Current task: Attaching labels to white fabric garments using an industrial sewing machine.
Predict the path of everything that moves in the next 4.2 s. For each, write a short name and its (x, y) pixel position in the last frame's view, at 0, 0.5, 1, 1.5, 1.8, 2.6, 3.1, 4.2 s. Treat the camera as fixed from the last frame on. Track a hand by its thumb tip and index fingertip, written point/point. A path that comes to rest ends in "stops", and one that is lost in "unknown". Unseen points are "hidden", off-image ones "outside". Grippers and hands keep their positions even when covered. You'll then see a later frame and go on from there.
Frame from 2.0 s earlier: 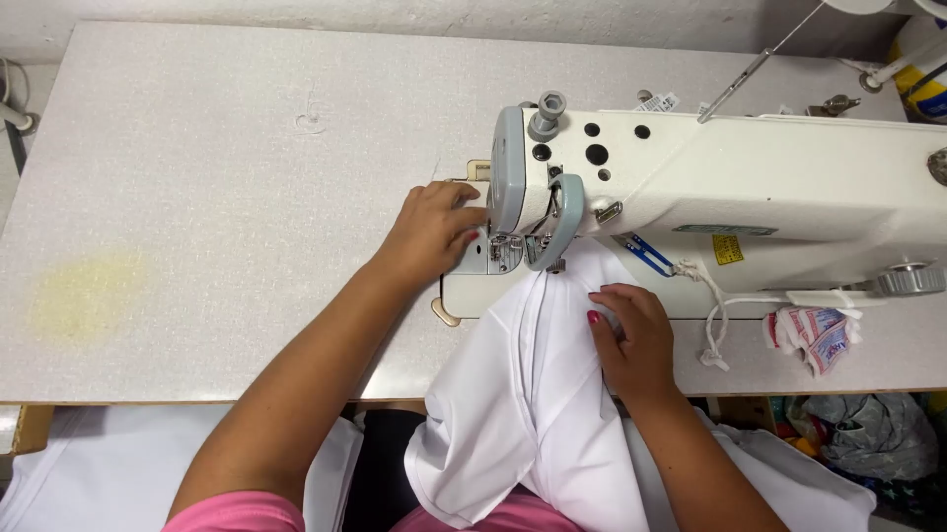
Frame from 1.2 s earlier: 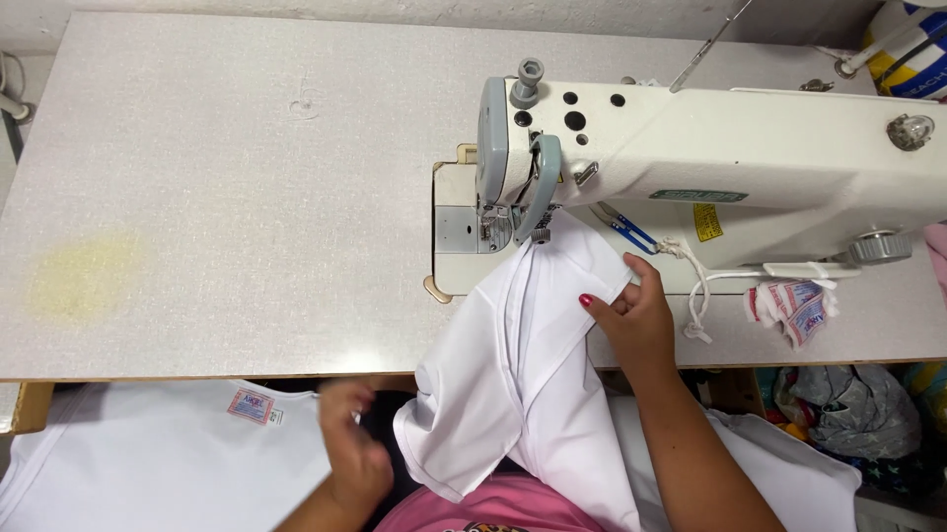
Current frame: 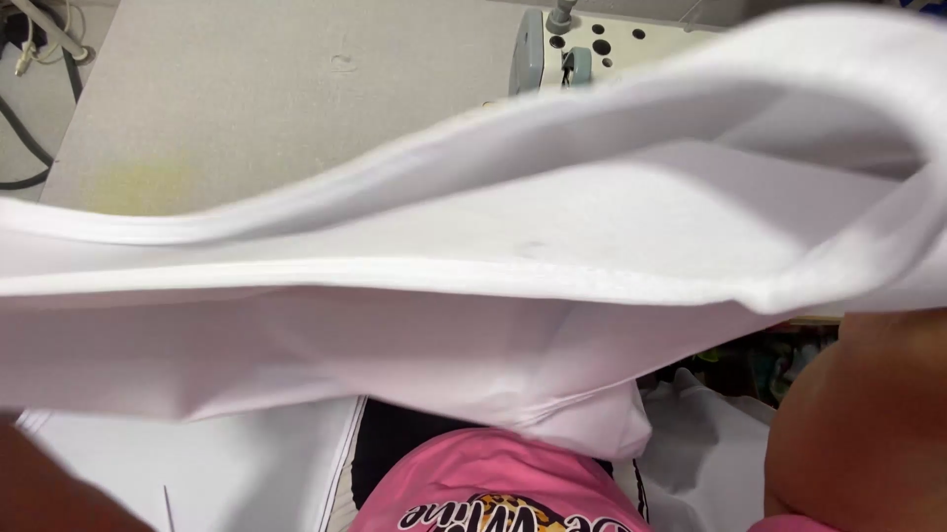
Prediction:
white sleeveless garment: (473, 266) (244, 334) (442, 276) (427, 277) (463, 310) (462, 339) (467, 339) (460, 311)
blue thread snips: (636, 180) (636, 180) (636, 180) (636, 180) (636, 180) (636, 180) (636, 180) (623, 161)
right hand: (807, 172)/(806, 191) (534, 426)/(512, 429) (591, 339)/(604, 333) (432, 434)/(442, 381) (603, 412)/(592, 406) (652, 436)/(641, 416) (622, 200)/(635, 193) (615, 211)/(631, 176)

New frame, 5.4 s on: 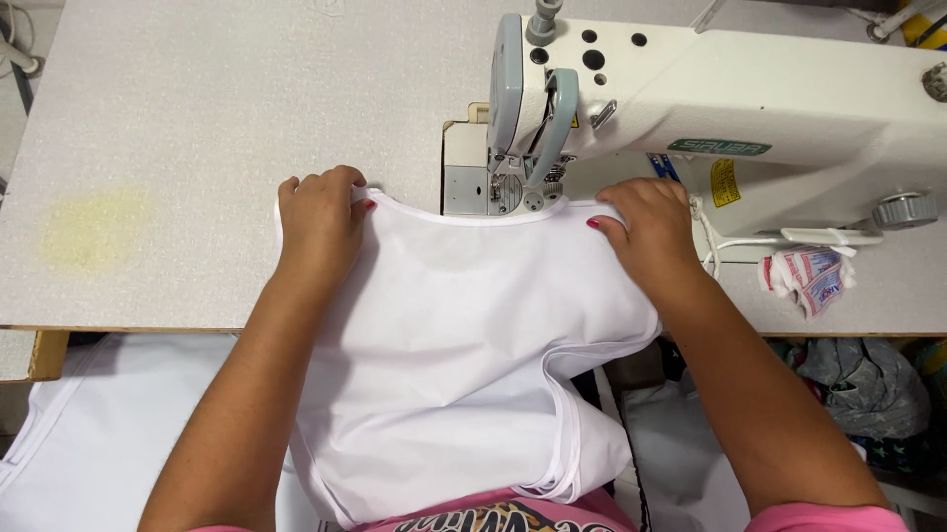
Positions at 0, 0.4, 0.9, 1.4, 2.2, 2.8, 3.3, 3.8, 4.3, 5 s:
white sleeveless garment: (459, 355) (458, 378) (468, 357) (464, 355) (460, 357) (451, 353) (458, 351) (455, 336) (444, 318) (453, 296)
left hand: (360, 203)/(358, 191) (341, 263)/(330, 264) (400, 203)/(400, 180) (520, 271)/(529, 230) (571, 263)/(587, 219) (360, 290)/(332, 246) (439, 272)/(409, 224) (437, 246)/(410, 200) (513, 355)/(518, 290) (536, 448)/(552, 405)
right hand: (596, 212)/(601, 194) (634, 302)/(636, 309) (609, 205)/(611, 213) (658, 304)/(668, 296) (685, 355)/(691, 342) (570, 322)/(577, 268) (533, 265)/(543, 215) (526, 254)/(542, 204) (616, 299)/(609, 273) (828, 306)/(821, 300)

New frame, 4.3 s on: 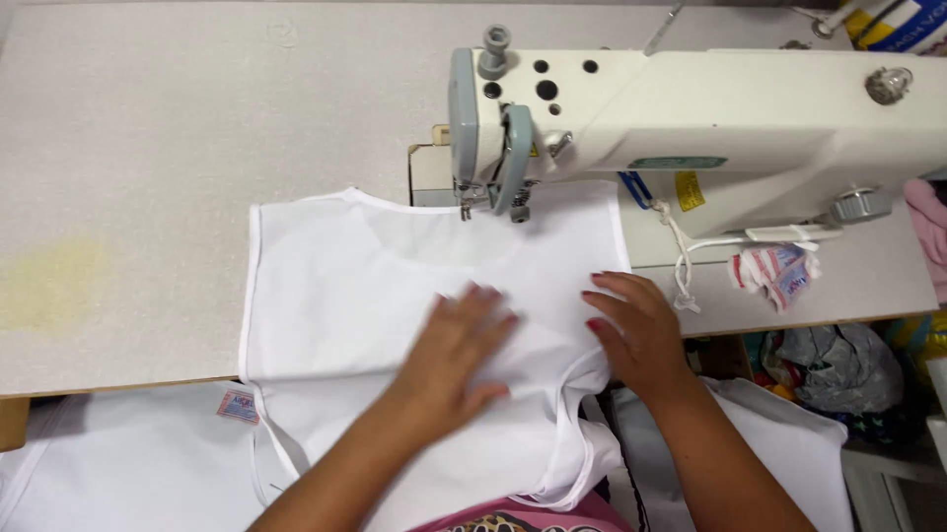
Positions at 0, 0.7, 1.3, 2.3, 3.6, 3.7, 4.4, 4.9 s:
white sleeveless garment: (429, 347) (440, 322) (436, 344) stops
red and blue brand label: hidden (792, 276) (832, 272) (464, 353) (453, 376) (452, 375) (453, 363) (447, 316)
left hand: (502, 380)/(501, 314) (532, 469)/(544, 424) (516, 462)/(530, 433) (429, 370)/(443, 366) (443, 360)/(445, 347) (441, 358)/(444, 349) (443, 356)/(444, 356) (462, 282)/(461, 284)
right hand: (599, 313)/(590, 287) (802, 298)/(795, 293) (848, 291)/(837, 293) (509, 348)/(502, 346) (478, 357)/(466, 360) (469, 362)/(458, 359) (467, 354)/(456, 352) (509, 300)/(494, 286)

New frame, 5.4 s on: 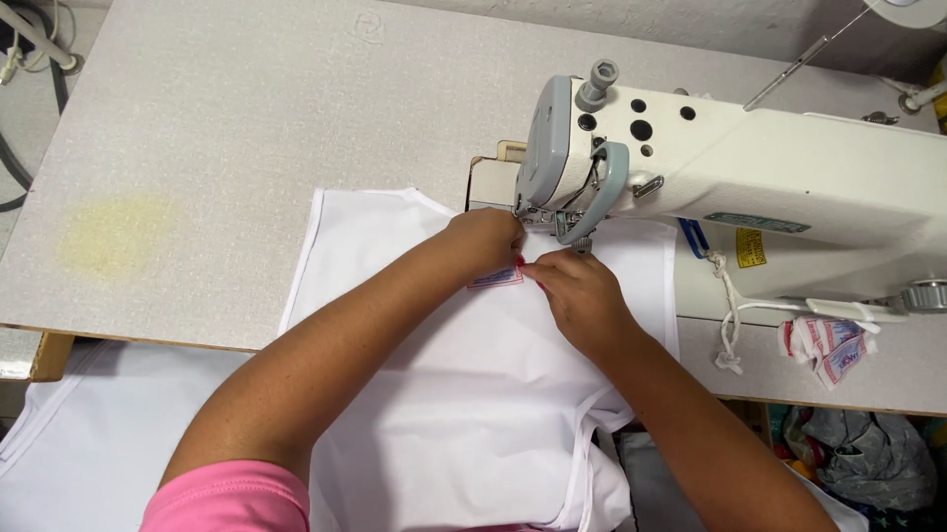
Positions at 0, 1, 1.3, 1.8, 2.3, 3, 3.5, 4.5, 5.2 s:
white sleeveless garment: (481, 362) (467, 358) (466, 358) (467, 357) (466, 354) (463, 349) (454, 352) (463, 364) (463, 364)
red and blue brand label: (499, 275) (489, 261) (490, 258) (494, 252) (492, 251) (488, 242) (488, 240) (489, 249) (489, 249)
small white size tag: hidden hidden hidden hidden hidden hidden hidden (627, 323) (537, 379)
left hand: (513, 257)/(512, 254) (476, 299)/(479, 271) (474, 299)/(476, 264) (477, 295)/(481, 259) (477, 294)/(479, 260) (474, 285)/(476, 249) (476, 297)/(480, 259) (518, 392)/(522, 355) (521, 382)/(531, 382)
right hand: (546, 276)/(527, 268) (531, 288)/(511, 275) (529, 286)/(513, 271) (537, 285)/(515, 266) (539, 286)/(517, 267) (539, 280)/(514, 257) (588, 238)/(586, 231) (658, 332)/(651, 332) (544, 381)/(548, 367)

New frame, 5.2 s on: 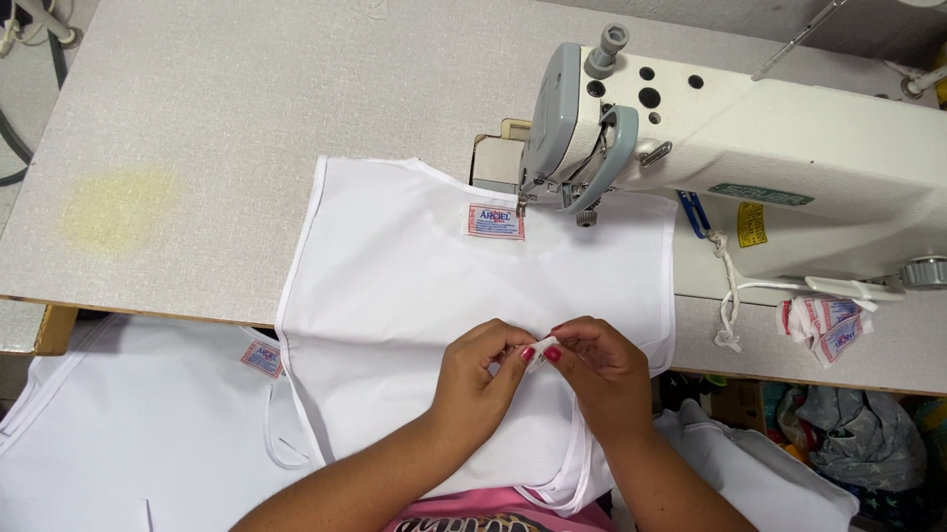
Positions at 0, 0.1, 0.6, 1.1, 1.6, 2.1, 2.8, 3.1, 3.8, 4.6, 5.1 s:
small white size tag: (542, 347) (543, 346) (540, 344) (539, 346) (562, 275) (541, 225) (540, 216) stops
left hand: (527, 348)/(536, 349) (524, 355)/(541, 343) (527, 351)/(528, 356) (528, 352)/(525, 365) (515, 277)/(516, 255) (522, 266)/(522, 235) (520, 265)/(522, 234) (520, 263)/(525, 232) (520, 262)/(525, 238) (517, 266)/(517, 243) (517, 267)/(518, 243)
right hand: (548, 349)/(552, 337) (555, 343)/(561, 331) (553, 345)/(559, 331) (550, 349)/(554, 329) (571, 277)/(565, 265) (548, 218)/(570, 214) (538, 222)/(539, 212) (539, 223)/(537, 212) (539, 224)/(535, 212) (789, 303)/(786, 287) (794, 295)/(839, 274)

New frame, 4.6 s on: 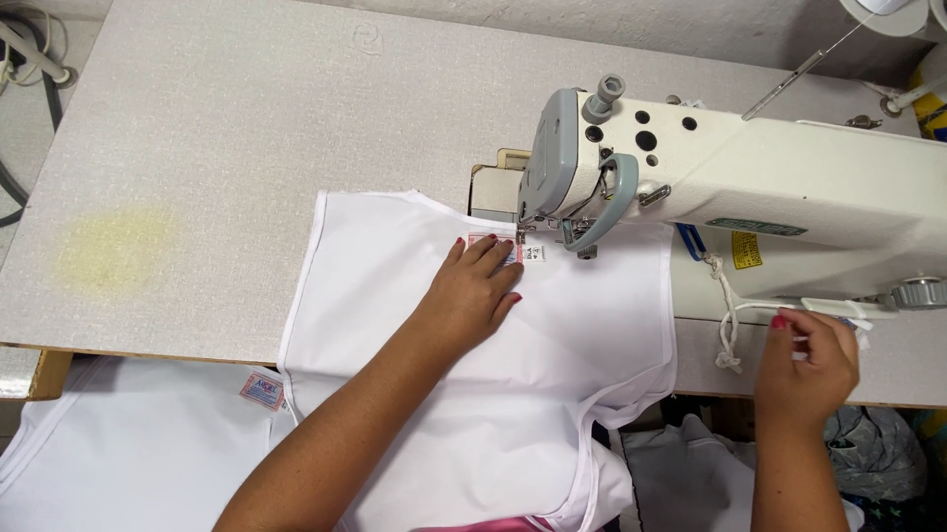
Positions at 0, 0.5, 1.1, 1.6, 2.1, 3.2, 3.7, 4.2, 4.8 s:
white sleeveless garment: (471, 362) (473, 361) (473, 359) (474, 362) (470, 346) (473, 364) (469, 370) (476, 360) (485, 381)
red and blue brand label: (494, 248) (495, 248) (495, 249) (496, 246) (489, 221) (496, 250) (494, 245) (502, 240) (505, 284)
small white size tag: (534, 253) (534, 253) (534, 253) (534, 253) (534, 253) (534, 253) (534, 253) (534, 253) (566, 298)
left hand: (516, 296)/(515, 273) (515, 297)/(516, 273) (507, 303)/(517, 271) (508, 300)/(519, 265) (504, 280)/(510, 244) (506, 306)/(513, 269) (528, 311)/(526, 258) (526, 309)/(531, 250) (531, 356)/(535, 292)
right hand: (785, 326)/(781, 310) (789, 318)/(831, 297) (789, 323)/(830, 300) (792, 325)/(838, 303) (802, 340)/(820, 312) (824, 358)/(842, 309) unknown

